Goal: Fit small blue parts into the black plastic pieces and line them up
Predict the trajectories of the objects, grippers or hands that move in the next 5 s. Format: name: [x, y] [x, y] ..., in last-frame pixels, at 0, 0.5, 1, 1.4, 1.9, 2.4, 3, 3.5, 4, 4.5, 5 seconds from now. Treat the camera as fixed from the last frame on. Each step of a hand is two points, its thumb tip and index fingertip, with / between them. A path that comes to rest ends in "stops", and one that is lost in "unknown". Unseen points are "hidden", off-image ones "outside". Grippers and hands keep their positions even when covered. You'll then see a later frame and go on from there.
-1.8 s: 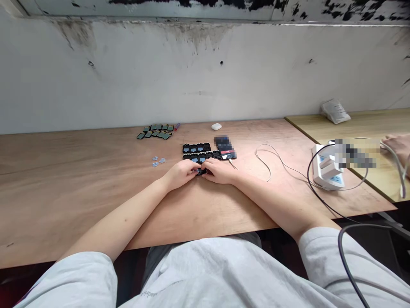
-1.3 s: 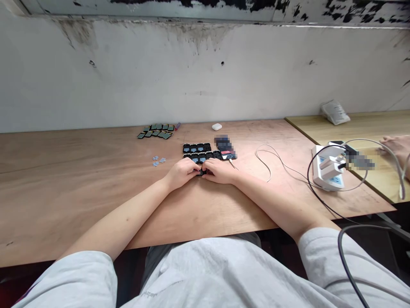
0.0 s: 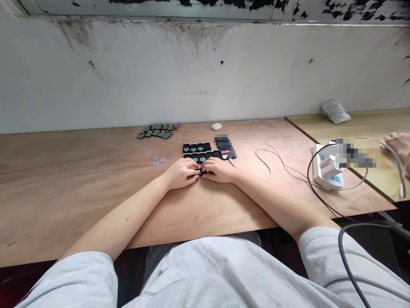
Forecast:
black plastic piece: [202, 172] [201, 171] [202, 172] [201, 172] [174, 149] [181, 149] [187, 149] stops
black plastic piece: [217, 154] [217, 154] [217, 154] [217, 154] [217, 154] [217, 154] [216, 154] [207, 163] [197, 175] stops
left hand: [198, 176]/[201, 175] [199, 177]/[202, 177] [199, 176]/[204, 174] [199, 175]/[205, 170] [175, 151]/[175, 150] [183, 153]/[183, 150] [171, 153]/[174, 147] [165, 159]/[165, 161] [178, 156]/[183, 156] [196, 167]/[199, 167] [198, 171]/[200, 172]
right hand: [203, 176]/[202, 175] [203, 175]/[203, 175] [204, 175]/[203, 174] [203, 174]/[206, 173] [205, 170]/[202, 171] [206, 168]/[204, 167] [210, 159]/[214, 157] [205, 164]/[210, 167] [204, 177]/[197, 174] [204, 175]/[203, 176] [204, 175]/[201, 172]

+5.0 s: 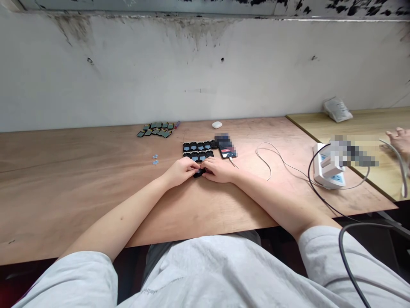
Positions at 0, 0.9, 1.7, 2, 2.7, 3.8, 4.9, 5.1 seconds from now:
black plastic piece: [199, 172] [200, 171] [200, 171] [201, 171] [202, 170] [180, 159] [187, 157] [187, 157]
small blue part: hidden [199, 171] hidden hidden [200, 170] [179, 160] [188, 158] [188, 158]
left hand: [198, 170]/[200, 170] [198, 172]/[200, 174] [198, 176]/[200, 175] [198, 176]/[200, 176] [198, 175]/[202, 176] [184, 160]/[179, 161] [186, 162]/[187, 160] [186, 162]/[187, 159]
right hand: [204, 174]/[201, 171] [204, 174]/[202, 171] [204, 174]/[203, 170] [204, 174]/[203, 170] [205, 173]/[203, 170] [207, 167]/[204, 167] [207, 162]/[211, 161] [208, 161]/[211, 162]

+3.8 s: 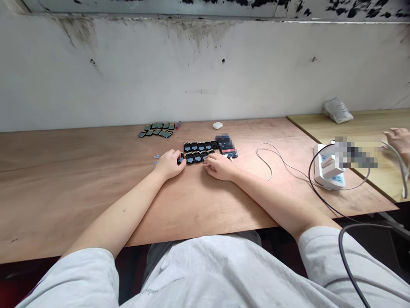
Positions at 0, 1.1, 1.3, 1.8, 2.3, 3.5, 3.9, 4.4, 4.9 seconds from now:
black plastic piece: [215, 145] [215, 145] [215, 145] [215, 145] [214, 144] hidden hidden [198, 175] [203, 171]
small blue part: [180, 160] [189, 158] stops
left hand: [185, 161]/[180, 161] [187, 162]/[187, 160] [187, 162]/[187, 159] [187, 162]/[187, 158] [157, 152]/[153, 152] [160, 158]/[156, 157] [159, 157]/[157, 153] [180, 153]/[181, 156] [201, 171]/[201, 169]
right hand: [208, 167]/[204, 167] [208, 162]/[211, 161] [209, 161]/[211, 162] [208, 159]/[211, 161] [205, 160]/[210, 147] [206, 159]/[213, 157] [204, 171]/[209, 173] [203, 180]/[199, 174] [203, 176]/[200, 171]

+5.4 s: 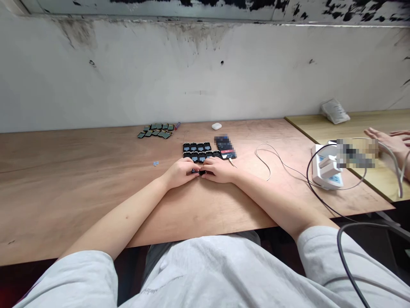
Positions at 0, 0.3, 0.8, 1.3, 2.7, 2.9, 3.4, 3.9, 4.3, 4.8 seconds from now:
black plastic piece: [202, 172] [202, 172] [201, 171] [201, 170] [177, 147] [180, 146] [187, 148] stops
black plastic piece: [217, 155] [217, 155] [217, 155] [217, 155] [217, 155] [217, 155] [217, 155] [217, 155] [216, 154] [204, 176]
small blue part: hidden hidden [198, 171] [199, 170] hidden hidden [187, 149] stops
left hand: [199, 173]/[201, 170] [197, 172]/[201, 171] [196, 174]/[198, 174] [196, 174]/[200, 174] [178, 150]/[178, 149] [180, 153]/[182, 148] [180, 155]/[186, 148] [165, 155]/[166, 152] [156, 165]/[159, 161] [159, 165]/[156, 164]
right hand: [202, 176]/[200, 171] [203, 175]/[200, 172] [204, 175]/[202, 172] [204, 175]/[203, 172] [206, 172]/[202, 171] [206, 172]/[203, 172] [205, 172]/[203, 172] [218, 156]/[216, 157] [216, 159]/[216, 160] [206, 175]/[203, 178]

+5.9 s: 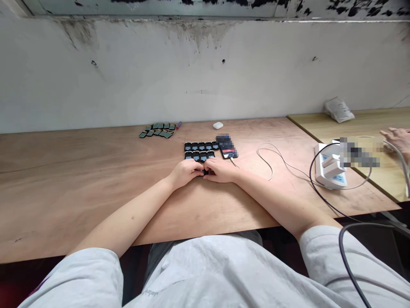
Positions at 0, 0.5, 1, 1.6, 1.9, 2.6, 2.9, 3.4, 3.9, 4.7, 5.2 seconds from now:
black plastic piece: [206, 172] [203, 173] [202, 172] [202, 172] [202, 172] [201, 170] [197, 154] [173, 155] [181, 157] [187, 158] [188, 157]
small blue part: hidden hidden hidden [201, 173] [201, 172] [201, 172] [194, 157] [172, 158] [181, 159] [187, 159] [188, 159]
left hand: [203, 173]/[204, 172] [201, 177]/[202, 174] [200, 177]/[203, 174] [200, 177]/[202, 174] [201, 177]/[203, 175] [200, 176]/[204, 176] [194, 165]/[199, 163] [175, 159]/[174, 156] [184, 162]/[182, 159] [186, 161]/[187, 158] [185, 161]/[187, 158]
right hand: [205, 177]/[208, 172] [205, 177]/[208, 172] [205, 176]/[208, 172] [205, 176]/[207, 172] [205, 176]/[207, 173] [205, 176]/[209, 174] [207, 169]/[207, 165] [209, 168]/[206, 169] [209, 168]/[206, 170] [214, 156]/[215, 158] [215, 156]/[216, 155]

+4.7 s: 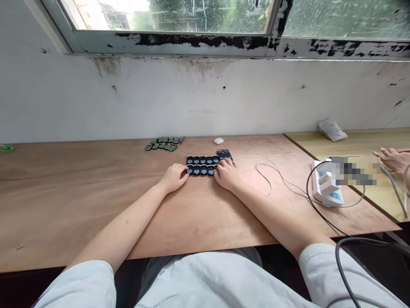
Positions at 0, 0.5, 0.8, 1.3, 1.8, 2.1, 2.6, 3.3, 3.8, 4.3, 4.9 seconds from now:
black plastic piece: [216, 160] [216, 160] [216, 159] [216, 161] [220, 184] [212, 185] [198, 187] [173, 166] [172, 166] [181, 161] [185, 159]
left hand: [188, 174]/[189, 171] [188, 174]/[189, 171] [188, 174]/[189, 171] [187, 174]/[189, 165] [186, 174]/[189, 165] [193, 181]/[197, 177] [200, 191]/[203, 182] [173, 166]/[171, 168] [172, 168]/[171, 169] [182, 164]/[181, 165] [187, 163]/[186, 162]
right hand: [215, 170]/[216, 172] [216, 170]/[217, 169] [209, 171]/[211, 162] [210, 173]/[213, 163] [213, 169]/[216, 170] [209, 183]/[213, 184] [207, 187]/[200, 186] [209, 185]/[204, 184] stops

